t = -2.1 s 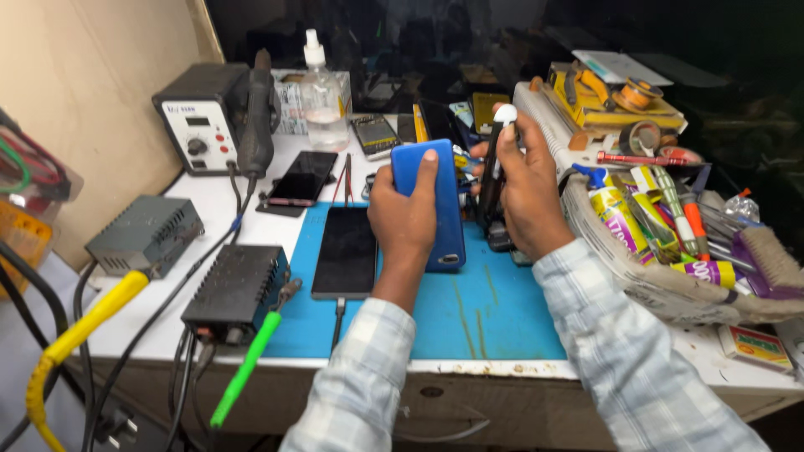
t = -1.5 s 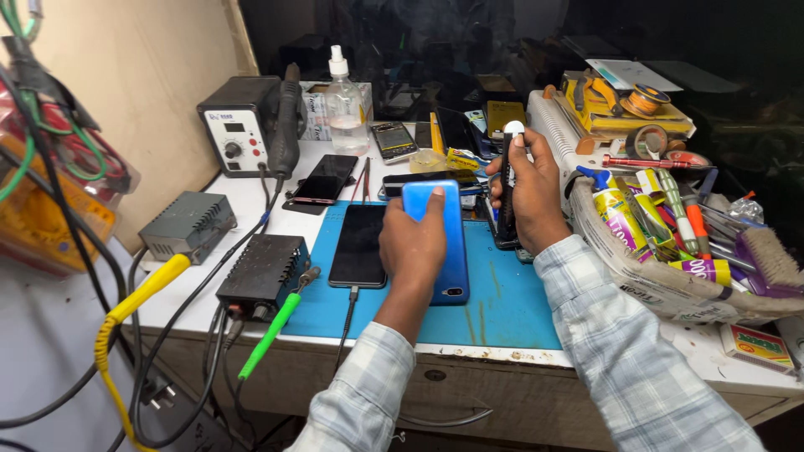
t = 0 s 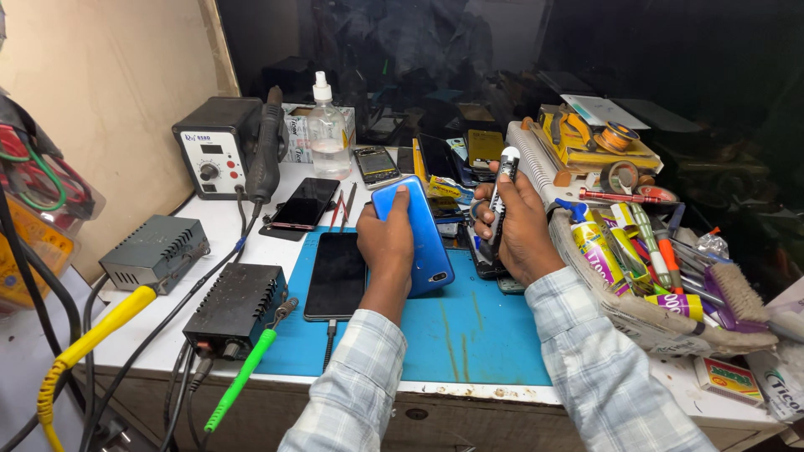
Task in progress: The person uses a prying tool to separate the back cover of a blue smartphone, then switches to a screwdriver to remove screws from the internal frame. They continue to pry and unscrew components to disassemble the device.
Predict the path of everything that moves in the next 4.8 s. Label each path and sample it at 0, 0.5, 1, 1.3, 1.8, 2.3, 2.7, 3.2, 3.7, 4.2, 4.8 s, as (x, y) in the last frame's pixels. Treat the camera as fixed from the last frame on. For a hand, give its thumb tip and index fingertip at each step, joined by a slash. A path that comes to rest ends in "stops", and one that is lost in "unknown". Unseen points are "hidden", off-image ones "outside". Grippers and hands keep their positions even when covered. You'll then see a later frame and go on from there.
black and white utility knife: (500, 201) (517, 174) (510, 176) (503, 172) (492, 180) (489, 182) (499, 193) (494, 197) (503, 201) (513, 189) (513, 189)
left hand: (401, 189)/(404, 208) (406, 185)/(407, 205) (404, 183)/(404, 202) (402, 182)/(404, 200) (397, 182)/(403, 199) (396, 182)/(401, 198) (408, 182)/(400, 199) (406, 181)/(397, 197) (403, 180)/(401, 202) (399, 175)/(408, 186) (400, 179)/(416, 197)
right hand: (505, 174)/(492, 167) (533, 154)/(507, 154) (519, 160)/(514, 164) (514, 159)/(487, 156) (490, 172)/(473, 159) (484, 177)/(471, 162) (478, 183)/(476, 172) (475, 189)/(456, 172) (480, 194)/(459, 181) (503, 179)/(477, 167) (503, 178)/(476, 168)

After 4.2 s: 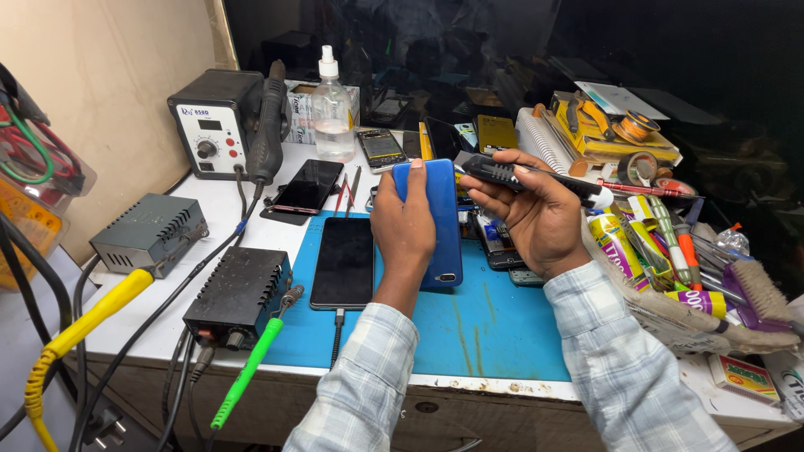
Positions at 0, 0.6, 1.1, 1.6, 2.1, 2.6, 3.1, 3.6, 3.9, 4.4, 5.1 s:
blue smartphone: (430, 223) (431, 226) (424, 228) (426, 227) (425, 224) (427, 224) (424, 223) (426, 219) (429, 220) (414, 194) (469, 215)
black and white utility knife: (534, 180) (534, 180) (521, 185) (521, 191) (517, 191) (517, 189) (519, 186) (524, 184) (515, 185) (510, 198) (568, 185)
left hand: (414, 161)/(421, 173) (414, 165)/(428, 184) (406, 165)/(416, 189) (406, 164)/(417, 183) (404, 162)/(419, 182) (406, 162)/(420, 184) (397, 159)/(421, 186) (394, 156)/(421, 176) (420, 158)/(420, 178) (373, 177)/(371, 182) (472, 183)/(464, 194)
right hand: (524, 169)/(496, 155) (524, 168)/(495, 156) (522, 163)/(482, 161) (517, 169)/(476, 154) (511, 167)/(469, 151) (513, 165)/(471, 151) (517, 163)/(471, 149) (519, 161)/(473, 147) (511, 159)/(479, 138) (461, 202)/(485, 182) (536, 152)/(534, 154)

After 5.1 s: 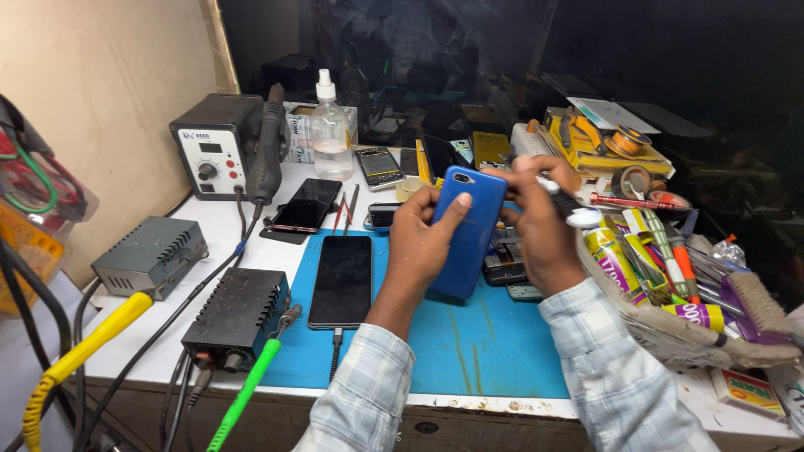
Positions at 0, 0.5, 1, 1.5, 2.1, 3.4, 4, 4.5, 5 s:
blue smartphone: (462, 232) (432, 237) (430, 238) (429, 238) (418, 238) (451, 237) (454, 239) (450, 240) (447, 237)
black and white utility knife: (559, 201) (524, 199) (509, 203) (507, 204) (491, 228) (531, 198) (532, 196) (545, 190) (543, 190)
left hand: (464, 200)/(458, 211) (419, 173)/(432, 194) (407, 173)/(422, 194) (408, 172)/(425, 194) (389, 171)/(405, 190) (466, 211)/(434, 166) (477, 226)/(448, 168) (469, 225)/(438, 173) (458, 217)/(428, 176)
right hand: (526, 169)/(525, 171) (504, 183)/(484, 157) (484, 189)/(469, 164) (482, 192)/(466, 165) (459, 215)/(448, 192) (506, 191)/(482, 167) (515, 190)/(484, 169) (530, 180)/(505, 158) (528, 183)/(501, 158)

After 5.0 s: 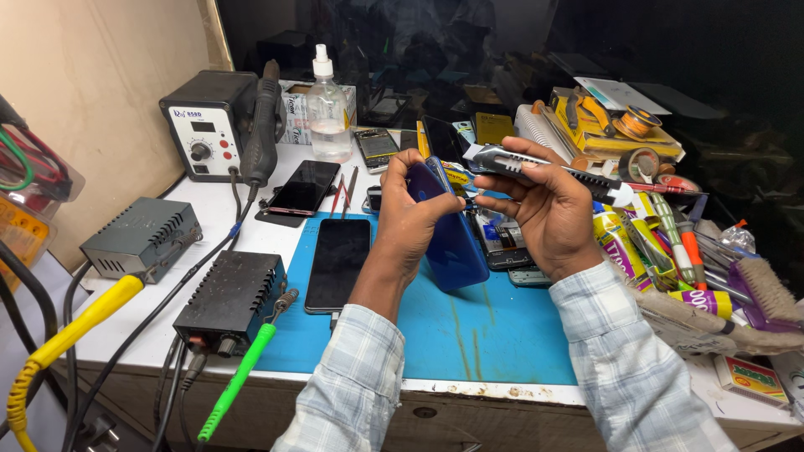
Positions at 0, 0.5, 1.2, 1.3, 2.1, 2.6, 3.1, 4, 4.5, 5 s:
blue smartphone: (447, 223) (447, 225) (451, 224) (452, 224) (450, 222) (456, 202) (458, 199) (426, 212) (412, 205) (392, 200)
black and white utility knife: (549, 175) (545, 176) (551, 177) (554, 173) (514, 199) (542, 186) (545, 186) (535, 171) (537, 151) (520, 161)
left hand: (459, 203)/(427, 160) (460, 181)/(442, 159) (430, 185)/(441, 161) (429, 186)/(441, 163) (412, 186)/(422, 144) (392, 155)/(438, 162) (379, 144)/(447, 150) (368, 155)/(423, 161) (339, 155)/(389, 145) (316, 168)/(358, 146)
right hand: (533, 167)/(505, 141) (529, 169)/(501, 144) (533, 170)/(502, 147) (541, 158)/(509, 140) (455, 205)/(473, 180) (483, 182)/(501, 162) (494, 175)/(503, 159) (572, 146)/(525, 146) (550, 153)/(545, 134) (506, 184)/(512, 142)

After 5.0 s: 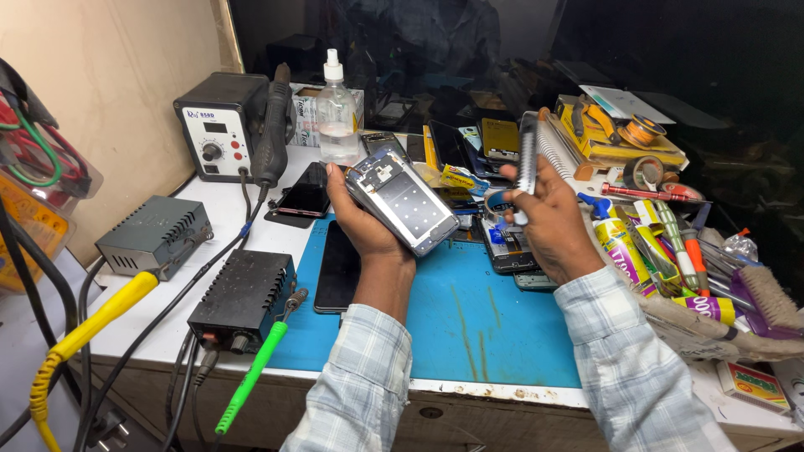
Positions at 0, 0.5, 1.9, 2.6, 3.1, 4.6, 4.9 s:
blue smartphone: (402, 203) (399, 203) (451, 279) (482, 280) (494, 308) (483, 307) (480, 296)
black and white utility knife: (526, 167) (508, 175) (518, 183) stops
left hand: (329, 171)/(369, 150) (326, 171)/(370, 151) (496, 227)/(467, 236) (496, 331)/(453, 256) (486, 382)/(469, 267) (489, 341)/(463, 281) (485, 335)/(459, 271)
right hand: (512, 189)/(518, 148) (522, 182)/(522, 173) (483, 227)/(475, 237) (519, 280)/(513, 246) (524, 334)/(526, 299) (545, 291)/(534, 291) (551, 278)/(543, 282)

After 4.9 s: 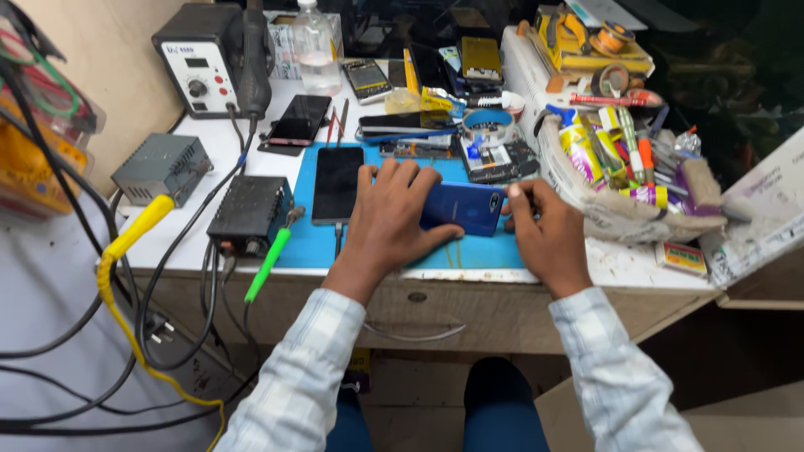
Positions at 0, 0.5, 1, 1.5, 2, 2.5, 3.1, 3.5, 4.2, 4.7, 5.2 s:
orange screwdriver: (647, 156) (647, 156) hidden hidden hidden hidden hidden hidden hidden (667, 132) (510, 104)
yellow glue tube with blue cap: (582, 152) (582, 152) (582, 152) (582, 152) (582, 152) (582, 152) (573, 158) (609, 130) (588, 170) (588, 170) hidden
yellow glue tube: (611, 151) (611, 151) (616, 150) (621, 150) (624, 162) (664, 146) hidden hidden (647, 169) (647, 169) hidden
left hand: (458, 238)/(434, 185) (462, 247)/(435, 191) (462, 246)/(433, 197) (462, 232)/(423, 212) (461, 230)/(423, 212) (459, 225)/(423, 209) (460, 227)/(422, 212) (458, 224)/(422, 209) (457, 225)/(422, 209) (459, 225)/(420, 218) (472, 239)/(417, 233)
right hand: (514, 190)/(509, 196) (514, 197)/(511, 206) (608, 151)/(604, 154) (629, 156)/(642, 135) (623, 147)/(634, 123) (655, 153)/(653, 108) (573, 185)/(603, 164) (602, 158)/(639, 142) (658, 136)/(655, 137) (668, 125)/(677, 97) (520, 91)/(529, 65)

